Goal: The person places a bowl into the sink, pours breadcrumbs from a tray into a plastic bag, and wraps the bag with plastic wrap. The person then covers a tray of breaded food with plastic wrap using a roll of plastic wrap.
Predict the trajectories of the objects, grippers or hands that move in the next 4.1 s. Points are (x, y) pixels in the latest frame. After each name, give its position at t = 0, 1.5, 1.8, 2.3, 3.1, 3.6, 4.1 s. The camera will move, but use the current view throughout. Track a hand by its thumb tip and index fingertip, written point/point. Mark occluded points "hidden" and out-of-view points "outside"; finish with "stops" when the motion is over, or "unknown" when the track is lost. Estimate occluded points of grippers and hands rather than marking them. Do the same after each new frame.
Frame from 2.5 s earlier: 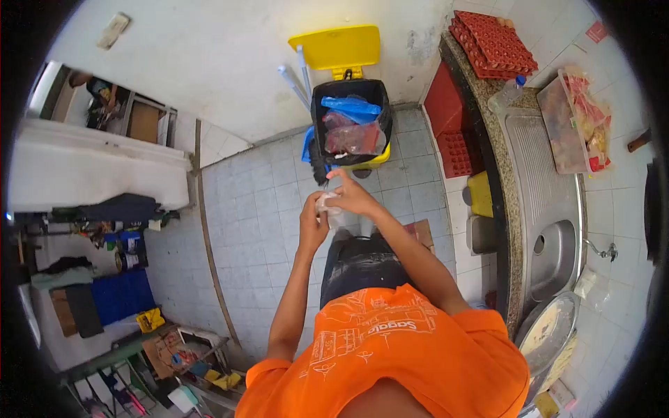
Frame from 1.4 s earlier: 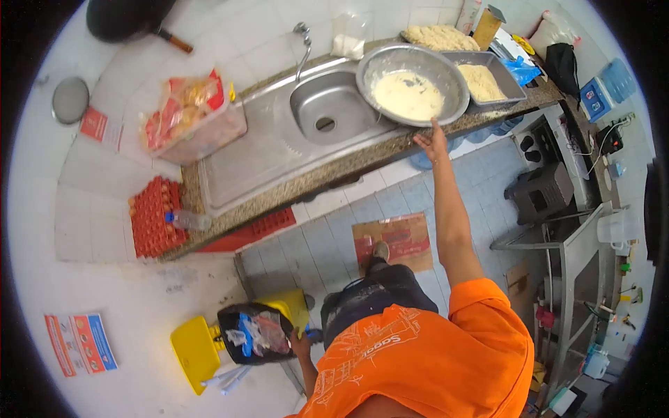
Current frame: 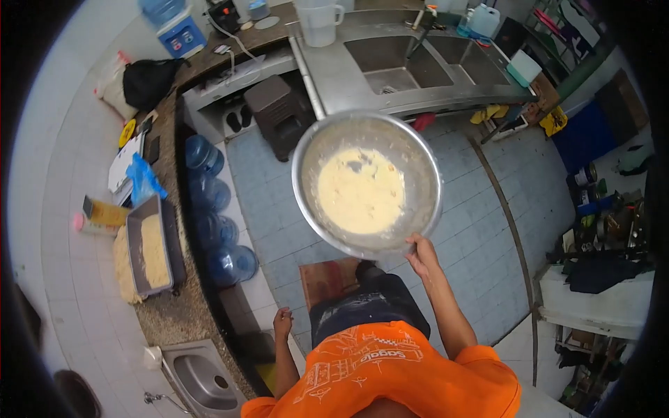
metal bowl with batter: (367, 184) (398, 58) (396, 63) (394, 69) (391, 74) (391, 74) hidden
left hand: (289, 309)/(288, 305) (372, 110)/(374, 111) (386, 125)/(385, 127) (392, 101)/(390, 101) (387, 218)/(391, 219) (331, 270)/(327, 268) (217, 259)/(214, 259)
right hand: (409, 235)/(405, 231) (415, 81)/(410, 83) (410, 86)/(409, 86) (414, 84)/(414, 91) (364, 74)/(360, 78) (264, 129)/(264, 134) (132, 165)/(138, 159)

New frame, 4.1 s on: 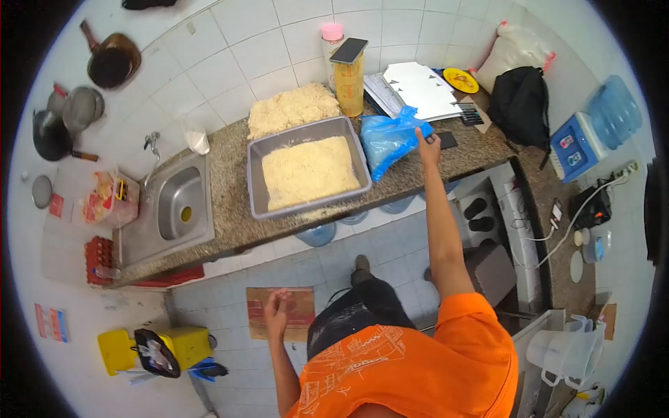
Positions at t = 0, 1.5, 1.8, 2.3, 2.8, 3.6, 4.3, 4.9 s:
blue plastic bag: (390, 140) (206, 192) (216, 187) (214, 183) (212, 191) stops
left hand: (284, 294)/(285, 287) (169, 208)/(168, 204) (190, 184)/(173, 178) (184, 175)/(180, 174) (183, 177)/(177, 175) (170, 188)/(170, 188) (180, 163)/(180, 160) (181, 174)/(179, 171)
right hand: (418, 125)/(428, 129) (191, 154)/(196, 165) (208, 152)/(212, 161) (189, 174)/(183, 165) (185, 174)/(185, 171) (198, 186)/(192, 181) (210, 175)/(211, 171) (212, 187)/(214, 186)

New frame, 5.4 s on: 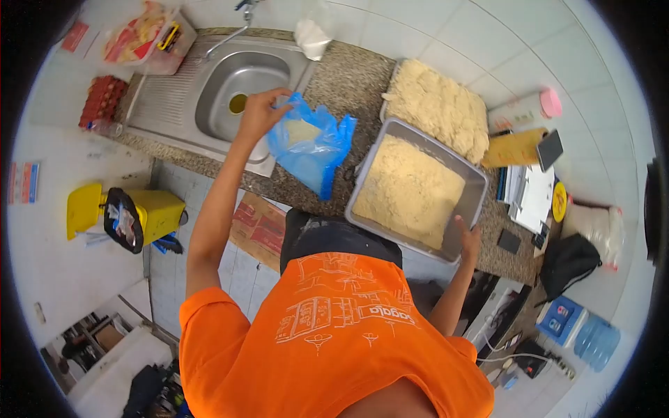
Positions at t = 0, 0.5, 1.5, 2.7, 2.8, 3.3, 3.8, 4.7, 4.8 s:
blue plastic bag: (310, 144) (313, 147) (323, 131) (300, 132) (299, 131) (301, 143) (297, 126) (316, 162) (312, 165)
gray plastic tray of breadcrumbs: (416, 190) (437, 209) (446, 102) (439, 110) (440, 111) (440, 110) (443, 107) (433, 90) (422, 100)
left hand: (294, 105)/(292, 91) (285, 102)/(281, 93) (304, 104)/(298, 98) (266, 122)/(275, 113) (272, 117)/(279, 108) (287, 117)/(306, 89) (310, 140)/(299, 104) (313, 170)/(306, 131) (324, 159)/(308, 118)
right hand: (464, 218)/(471, 218) (490, 263)/(500, 248) (525, 153)/(531, 136) (509, 169)/(521, 145) (511, 173)/(523, 147) (518, 178)/(531, 147) (529, 183)/(543, 148) (532, 137)/(543, 124) (516, 121)/(534, 100)

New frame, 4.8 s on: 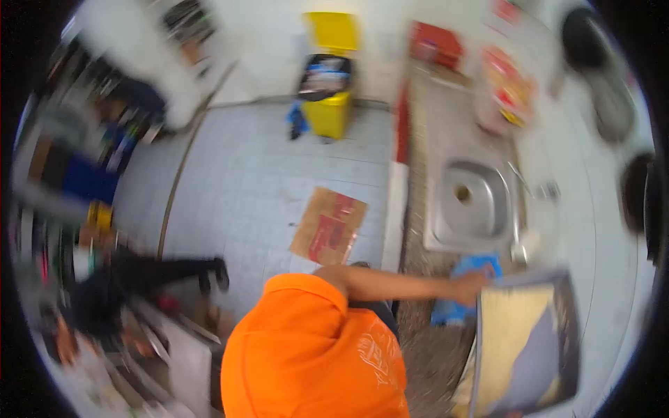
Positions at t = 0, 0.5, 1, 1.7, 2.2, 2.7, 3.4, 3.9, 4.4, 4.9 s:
blue plastic bag: (464, 289) (453, 290) (435, 307) (432, 309) (426, 310) (419, 311) (415, 322) (415, 314) (417, 323) (417, 329)
gray plastic tray of breadcrumbs: (525, 345) (505, 331) (497, 331) (494, 335) (495, 355) (495, 373) (484, 383) (480, 366) stops
left hand: (471, 298)/(498, 278) (462, 312)/(482, 289) (440, 319)/(452, 295) (433, 313)/(445, 284) unknown
right hand: (531, 399)/(543, 402) (520, 339)/(543, 329) (506, 331)/(530, 314) (501, 334)/(523, 318) unknown

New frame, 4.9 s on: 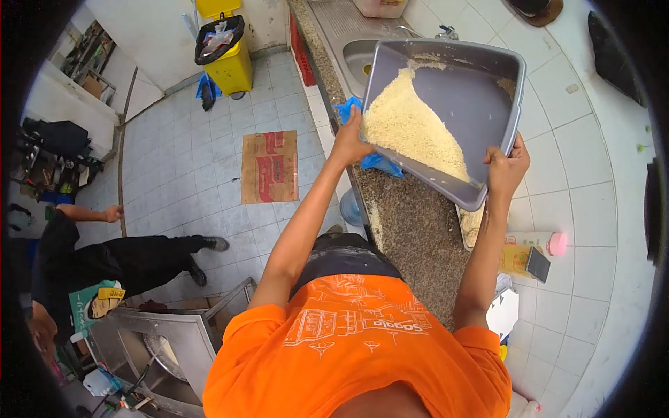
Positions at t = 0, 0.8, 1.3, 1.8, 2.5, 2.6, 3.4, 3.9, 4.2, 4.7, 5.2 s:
gray plastic tray of breadcrumbs: (444, 119) (441, 114) (437, 112) (434, 109) (432, 107) (436, 109) (432, 105) stops
left hand: (376, 145)/(356, 104) (370, 144)/(352, 104) (369, 139)/(349, 101) (365, 140)/(347, 103) stops
right hand: (493, 146)/(497, 126) (494, 143)/(496, 118) (492, 141)/(494, 117) (490, 139)/(493, 112) (487, 139)/(487, 115) (488, 139)/(489, 115) (485, 140)/(486, 113) (487, 140)/(488, 112) (484, 138)/(485, 112) (481, 135)/(481, 112) (479, 136)/(478, 114)

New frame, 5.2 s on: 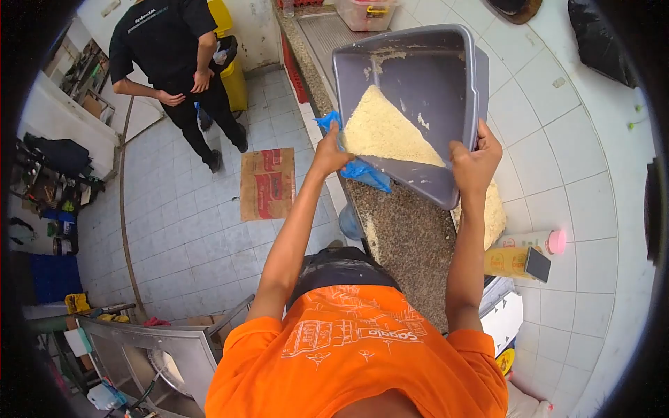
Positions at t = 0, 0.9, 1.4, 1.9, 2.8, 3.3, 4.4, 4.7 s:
gray plastic tray of breadcrumbs: (411, 111) (407, 109) (409, 108) (408, 104) (407, 101) (405, 100) (412, 97) (407, 94)

